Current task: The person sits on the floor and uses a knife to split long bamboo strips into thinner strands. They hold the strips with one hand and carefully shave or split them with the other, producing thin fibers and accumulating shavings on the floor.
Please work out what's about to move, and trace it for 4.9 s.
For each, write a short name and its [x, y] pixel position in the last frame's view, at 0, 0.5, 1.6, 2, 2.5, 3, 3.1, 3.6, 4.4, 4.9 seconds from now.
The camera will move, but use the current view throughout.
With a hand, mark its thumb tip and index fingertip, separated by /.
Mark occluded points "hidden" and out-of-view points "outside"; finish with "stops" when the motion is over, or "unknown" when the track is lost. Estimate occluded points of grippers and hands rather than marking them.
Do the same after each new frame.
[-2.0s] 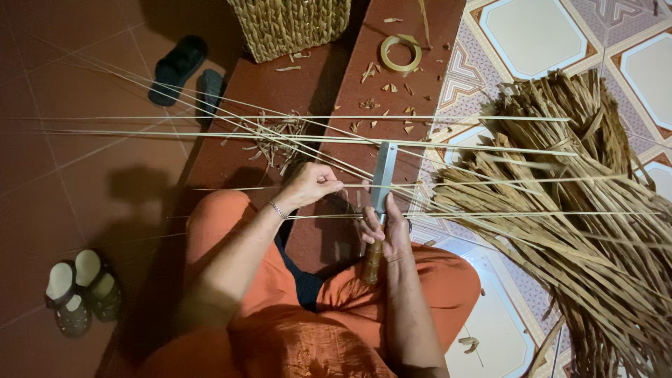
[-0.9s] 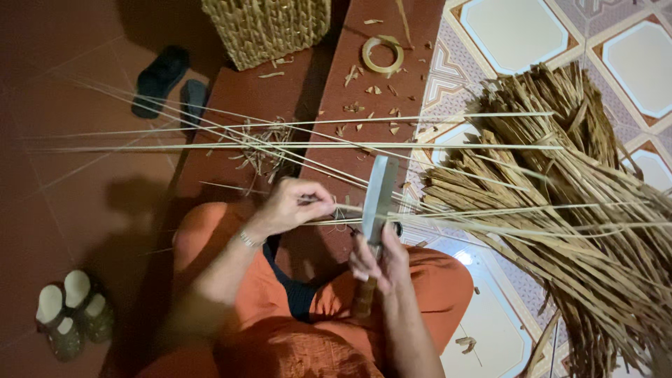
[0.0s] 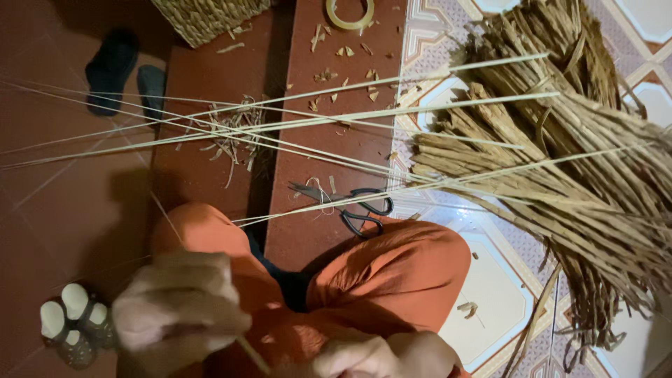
wooden-handled knife: [361, 307] [401, 288] [374, 209] [386, 199] [393, 181] [399, 171] [399, 169] [404, 173] [339, 218] [336, 220]
long thin bamboo strip: [255, 355] [335, 286] [343, 241] [337, 220] [325, 191] [332, 162] [334, 160] [323, 158] [364, 199] [360, 200]
thin bamboo strand: hidden hidden hidden hidden hidden hidden hidden hidden [351, 251] [352, 269]
left hand: [234, 320]/[234, 324] [290, 263]/[282, 257] [307, 225]/[303, 224] [305, 216]/[302, 215] [284, 192]/[286, 197] [261, 175]/[263, 182] [258, 175]/[264, 175] [233, 187]/[237, 187] [227, 209]/[227, 190] [315, 245]/[317, 243]
right hand: [386, 308]/[360, 297] [426, 285]/[374, 280] [392, 194]/[358, 193] [401, 179]/[373, 173] [408, 160]/[384, 154] [414, 152]/[396, 148] [415, 151]/[396, 146] [425, 153]/[404, 158] [349, 197]/[327, 195] [344, 198]/[326, 197]

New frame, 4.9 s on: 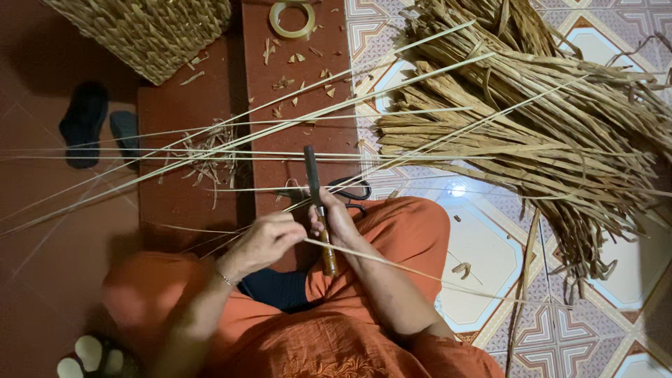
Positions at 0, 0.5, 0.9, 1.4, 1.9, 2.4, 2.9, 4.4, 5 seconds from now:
wooden-handled knife: [319, 210] [308, 221] [318, 223] [354, 219] [372, 211] [376, 199] [365, 183] [379, 183] [339, 191]
long thin bamboo strip: [338, 187] [327, 199] [326, 184] [348, 188] [357, 179] hidden hidden hidden hidden
thin bamboo strand: [341, 249] [363, 197] [309, 154] [353, 183] [357, 171] hidden hidden hidden hidden
bunch of thin bamboo strands: [383, 166] [383, 166] [383, 166] [383, 166] [383, 166] [362, 172] [362, 170] [346, 176] [362, 165]
left hand: [301, 234]/[303, 232] [253, 175]/[258, 183] [235, 176]/[240, 179] [227, 200]/[225, 199] [245, 198]/[244, 190] [306, 171]/[305, 164] [323, 197]/[324, 188] [267, 186]/[260, 177] [288, 197]/[293, 193]
right hand: [322, 188]/[306, 191] [313, 202]/[295, 204] [324, 200]/[311, 208] [375, 198]/[352, 209] [395, 190]/[371, 187] [391, 176]/[371, 182] [379, 156]/[361, 161] [395, 162]/[366, 162] [350, 170]/[327, 175]

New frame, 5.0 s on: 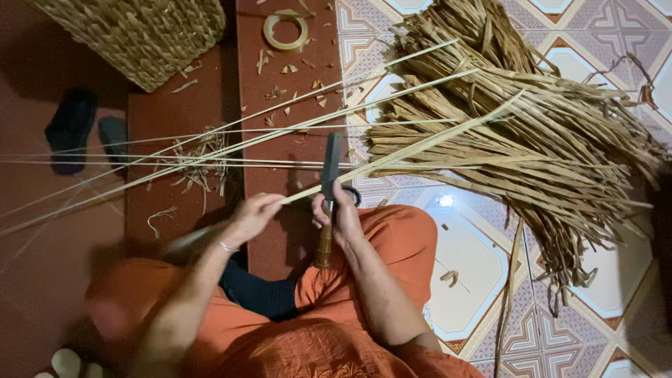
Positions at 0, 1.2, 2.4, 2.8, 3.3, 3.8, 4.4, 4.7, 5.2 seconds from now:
wooden-handled knife: [329, 200] [369, 197] [390, 193] [396, 177] [377, 164] [358, 168] [306, 189] [305, 190] [321, 195]
bunch of thin bamboo strands: [352, 174] [303, 209] stops
long thin bamboo strip: [215, 162] [215, 162] [232, 138] [193, 175] [179, 180] [179, 188] [151, 212] [155, 213] [146, 208]
left hand: [278, 206]/[283, 202] [310, 169]/[310, 160] [279, 135]/[287, 135] [211, 173]/[207, 171] [195, 179]/[188, 178] [231, 178]/[230, 178] [294, 184]/[291, 185] [292, 181]/[295, 180] [302, 182]/[302, 182]
right hand: [340, 180]/[318, 184] [386, 178]/[368, 186] [412, 185]/[399, 165] [420, 162]/[394, 165] [397, 145]/[373, 134] [372, 154]/[353, 168] [311, 186]/[299, 173] [311, 189]/[307, 168] [329, 180]/[306, 177]

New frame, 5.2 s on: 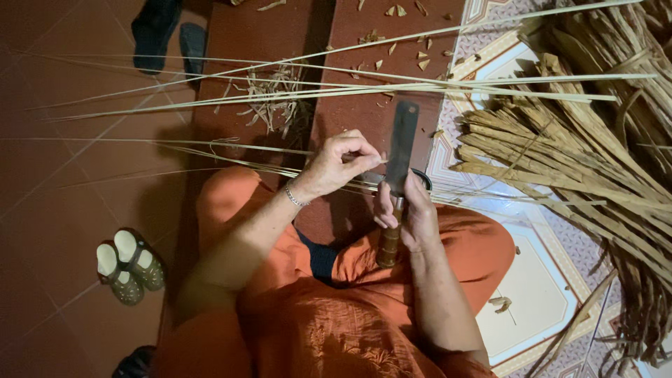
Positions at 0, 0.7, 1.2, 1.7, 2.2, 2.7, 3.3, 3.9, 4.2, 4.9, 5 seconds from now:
wooden-handled knife: [396, 186] [401, 187] [401, 188] [400, 188] [401, 188] [399, 186] [404, 186] [399, 183] [422, 180] [409, 182] [409, 182]
long thin bamboo strip: [210, 144] [206, 143] [208, 146] [208, 145] [209, 150] [210, 150] [211, 147] [213, 160] [227, 153] [226, 160] [226, 160]
right hand: [412, 173]/[384, 159] [419, 177]/[388, 161] [418, 178]/[387, 161] [419, 180]/[388, 165] [416, 184]/[389, 168] [415, 182]/[389, 171] [423, 174]/[386, 165] [417, 173]/[388, 171] [443, 171]/[397, 159] [431, 171]/[386, 165] [431, 171]/[384, 164]

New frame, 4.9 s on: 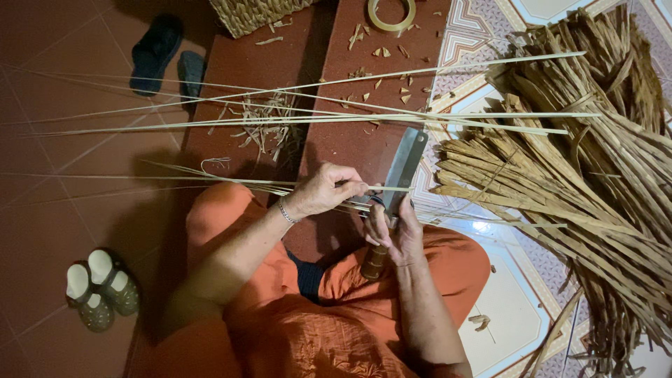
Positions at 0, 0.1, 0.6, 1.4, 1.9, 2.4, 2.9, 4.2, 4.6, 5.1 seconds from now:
wooden-handled knife: [393, 205] [393, 204] [380, 205] [398, 203] [389, 203] [381, 204] [401, 200] [386, 205] [398, 197] [417, 192]
long thin bamboo strip: [220, 180] [220, 180] [220, 182] [237, 180] [238, 184] [239, 185] [255, 184] [242, 195] [238, 187] [239, 189]
left hand: [365, 189]/[364, 190] [365, 189]/[365, 191] [369, 191]/[366, 191] [358, 188]/[355, 192] [364, 188]/[366, 191] [369, 192]/[368, 192] [354, 184]/[354, 190] [386, 185]/[383, 187] [305, 176]/[311, 180] [311, 166]/[302, 124]
right hand: [412, 195]/[372, 189] [412, 194]/[370, 188] [398, 194]/[371, 196] [414, 194]/[372, 189] [407, 192]/[366, 193] [398, 192]/[371, 199] [420, 187]/[373, 182] [402, 185]/[378, 202] [413, 176]/[389, 186] [436, 171]/[410, 172]

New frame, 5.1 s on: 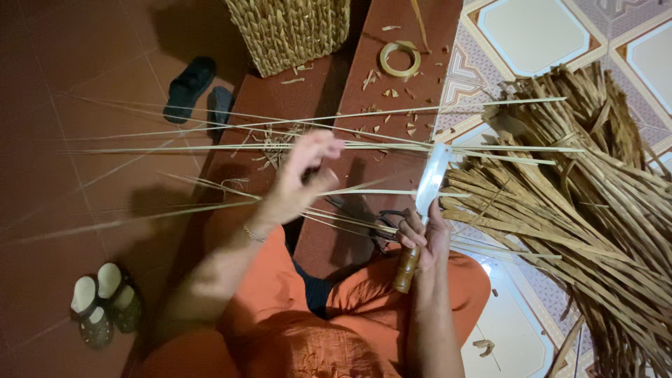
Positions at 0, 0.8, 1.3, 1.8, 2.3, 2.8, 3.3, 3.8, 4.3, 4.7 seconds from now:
wooden-handled knife: [421, 216] [448, 219] [393, 214] [393, 216] [410, 206] [431, 199] [360, 221] [361, 206] [404, 202] [442, 204]
long thin bamboo strip: [262, 202] [296, 185] [318, 202] [311, 200] [341, 170] [301, 149] [340, 186] [351, 183] [339, 175] [318, 161]
left hand: [331, 180]/[325, 145] [349, 176]/[348, 176] [395, 201]/[390, 190] [396, 188]/[396, 189] [195, 96]/[217, 113] outside [403, 109]/[415, 119] [389, 196]/[385, 172] [278, 115]/[290, 119] [80, 70]/[111, 76]
right hand: [438, 198]/[414, 197] [476, 214]/[438, 191] [407, 200]/[386, 202] [408, 195]/[391, 203] [426, 186]/[403, 186] [452, 181]/[424, 177] [377, 180]/[355, 204] [369, 186]/[355, 194] [417, 180]/[396, 183] [459, 184]/[436, 186]

